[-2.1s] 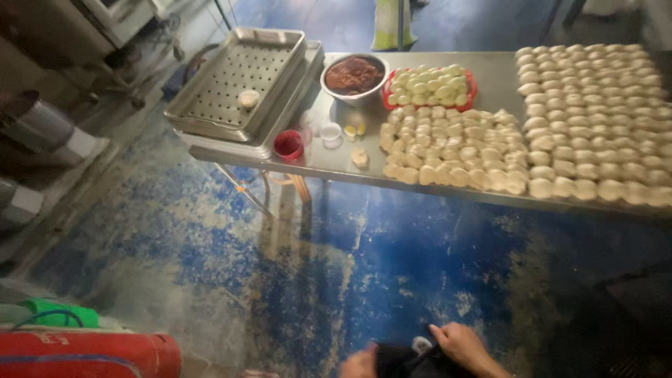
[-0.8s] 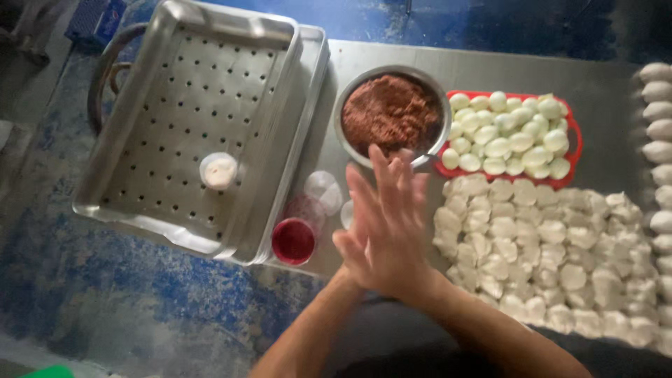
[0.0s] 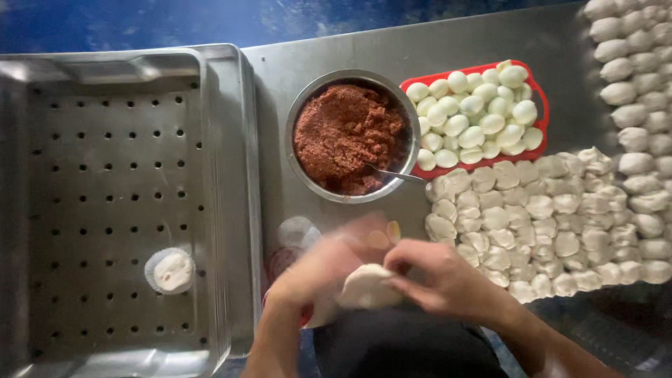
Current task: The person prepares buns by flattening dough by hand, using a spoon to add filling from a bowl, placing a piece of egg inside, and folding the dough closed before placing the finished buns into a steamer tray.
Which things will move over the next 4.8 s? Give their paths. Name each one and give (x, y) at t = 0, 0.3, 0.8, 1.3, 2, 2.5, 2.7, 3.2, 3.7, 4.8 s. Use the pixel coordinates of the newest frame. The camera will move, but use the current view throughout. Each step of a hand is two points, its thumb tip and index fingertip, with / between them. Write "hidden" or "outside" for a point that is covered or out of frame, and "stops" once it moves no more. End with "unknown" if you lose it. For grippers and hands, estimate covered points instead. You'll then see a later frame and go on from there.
white dough piece (bun): (369, 287) (359, 271) (339, 214) (337, 213) (322, 185) (324, 216) (332, 213) (332, 182) (334, 209) (367, 246)
metal spoon: (397, 174) (391, 179) (378, 181) (384, 190) (369, 181) (356, 188) (366, 186) (368, 175) (381, 187) (384, 205)
boiled egg wedge: (394, 231) (394, 231) (394, 231) (394, 231) (394, 231) (394, 231) (394, 231) (394, 231) (394, 231) (377, 251)
left hand: (378, 255)/(397, 243) (368, 265)/(375, 265) (344, 213)/(348, 207) (338, 213)/(345, 210) (310, 182)/(324, 175) (312, 214)/(323, 206) (320, 212)/(329, 205) (327, 179)/(331, 172) (321, 207)/(332, 197) (370, 250)/(373, 235)
right hand: (393, 278)/(391, 270) (396, 187)/(401, 171) (399, 198)/(390, 185) (406, 195)/(391, 193) (408, 211)/(393, 188) (385, 207)/(372, 194) (397, 195)/(383, 189) (400, 216)/(390, 191) (388, 194)/(386, 190) (383, 262)/(386, 248)

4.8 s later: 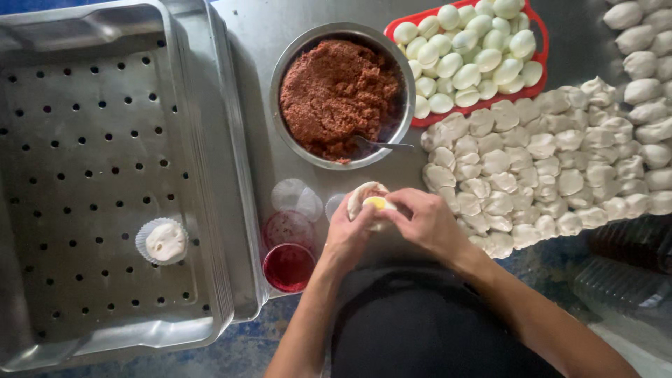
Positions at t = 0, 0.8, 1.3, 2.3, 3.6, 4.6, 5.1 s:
white dough piece (bun): (368, 200) (377, 212) (386, 207) (401, 220) (398, 205) (378, 237) (388, 233)
boiled egg wedge: (378, 204) (371, 216) (382, 214) hidden hidden hidden hidden
left hand: (370, 205)/(372, 189) (377, 228)/(376, 185) (387, 225)/(381, 181) (399, 230)/(410, 193) (383, 207)/(386, 180) (389, 296)/(365, 200) (371, 234)/(398, 194)
right hand: (385, 214)/(386, 200) (410, 202)/(400, 185) (423, 219)/(420, 195) (424, 232)/(413, 208) (414, 220)/(417, 203) (411, 238)/(408, 213) (414, 243)/(406, 212)

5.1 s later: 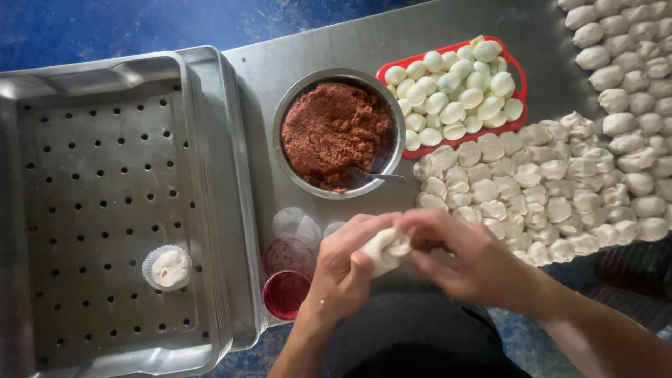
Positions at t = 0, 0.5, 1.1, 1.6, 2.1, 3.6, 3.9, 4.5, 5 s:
white dough piece (bun): (385, 250) (389, 233) (391, 244) (388, 276) (372, 266) hidden hidden (398, 250) (398, 250)
white dough piece (bun): hidden hidden hidden hidden hidden (429, 215) (413, 228) (375, 259) (337, 252)
white paper bun liner: hidden hidden hidden (350, 233) (368, 252) hidden hidden hidden (397, 253)
left hand: (368, 248)/(395, 214) (379, 231)/(389, 209) (394, 251)/(390, 210) (367, 279)/(352, 258) (337, 248)/(361, 237) (406, 179)/(448, 174) (383, 181)/(434, 143) (318, 193)/(353, 172) (348, 252)/(348, 246)
right hand: (411, 260)/(402, 231) (414, 240)/(415, 230) (411, 255)/(409, 243) (397, 293)/(382, 261) (375, 277)/(361, 256) (448, 266)/(449, 240) (422, 198)/(478, 134) (396, 253)/(394, 243) (390, 182)/(396, 180)

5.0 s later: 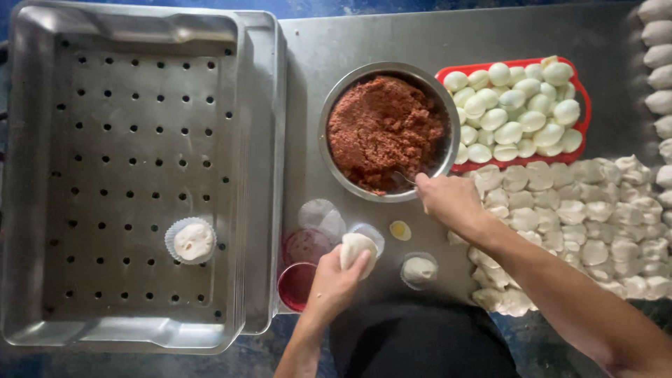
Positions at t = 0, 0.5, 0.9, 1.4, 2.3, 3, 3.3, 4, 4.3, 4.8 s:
white dough piece (bun): (357, 253) (360, 206) (368, 200) (381, 161) (374, 174) (375, 180) (377, 187) (377, 193) (358, 201) (370, 240)
metal spoon: (406, 180) (403, 184) (410, 174) (406, 154) (413, 159) (408, 178) (421, 159) (415, 173) (407, 167) (434, 190)
left hand: (369, 255)/(368, 248) (360, 202)/(365, 196) (358, 194)/(369, 181) (383, 158)/(382, 144) (380, 175)/(373, 158) (376, 179)/(377, 165) (358, 182)/(375, 169) (369, 198)/(379, 181) (347, 202)/(357, 186) (349, 233)/(367, 226)
right hand: (423, 190)/(429, 189) (412, 193)/(400, 181) (423, 186)/(409, 174) (435, 196)/(428, 166) (436, 208)/(429, 172) (432, 216)/(421, 181) (446, 195)/(438, 166) (437, 195)/(424, 180) (415, 175)/(414, 163) (405, 223)/(403, 213)

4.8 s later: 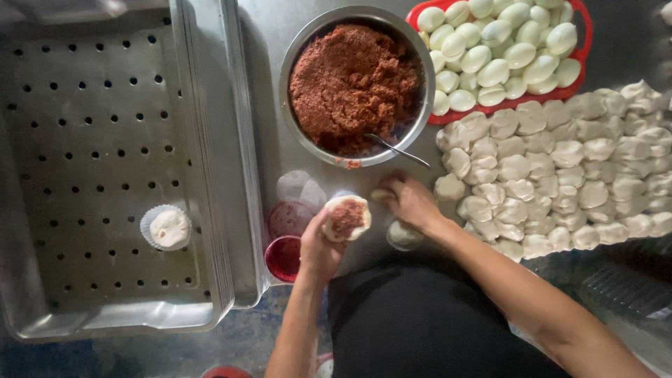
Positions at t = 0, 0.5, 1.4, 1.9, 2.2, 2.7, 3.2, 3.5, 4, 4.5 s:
white dough piece (bun): (346, 217) (376, 206) (388, 226) (383, 209) (393, 216) (398, 228) (401, 232) (405, 243) (401, 229) (402, 221)
boiled egg half: (382, 195) (401, 194) (389, 232) (385, 224) (396, 230) (396, 234) hidden hidden hidden hidden
left hand: (323, 213)/(342, 203) (369, 198)/(380, 191) (393, 233)/(397, 207) (395, 229)/(377, 192) (406, 237)/(391, 197) (404, 243)/(402, 206) (409, 235)/(418, 212) (410, 241)/(422, 224) (398, 233)/(389, 187) (392, 226)/(394, 198)
right hand: (382, 195)/(380, 185) (404, 200)/(401, 189) (413, 227)/(409, 214) (413, 232)/(413, 215) (429, 227)/(425, 213) (434, 233)/(434, 216) (427, 247)/(424, 235) (423, 253)/(416, 239) (423, 237)/(417, 226) (415, 235)/(413, 224)

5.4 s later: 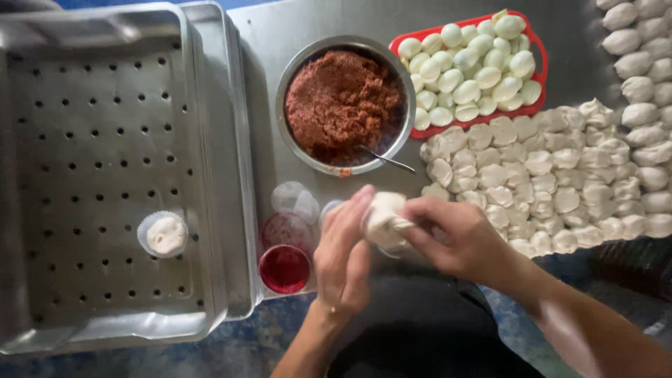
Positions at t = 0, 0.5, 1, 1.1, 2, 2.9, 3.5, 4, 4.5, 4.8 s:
white dough piece (bun): (386, 219) (382, 228) (383, 230) (383, 231) (378, 206) (359, 209) (347, 211) (352, 210) (318, 220) (312, 224)
left hand: (365, 236)/(364, 193) (369, 237)/(377, 207) (369, 222)/(392, 195) (368, 222)/(391, 195) (363, 200)/(369, 181) (325, 137)/(354, 132) (305, 189)/(349, 183) (315, 196)/(351, 187) (282, 207)/(319, 200) (277, 211)/(313, 204)
right hand: (405, 233)/(404, 215) (401, 234)/(397, 213) (401, 236)/(396, 217) (400, 230)/(398, 209) (396, 216)/(394, 205) unknown

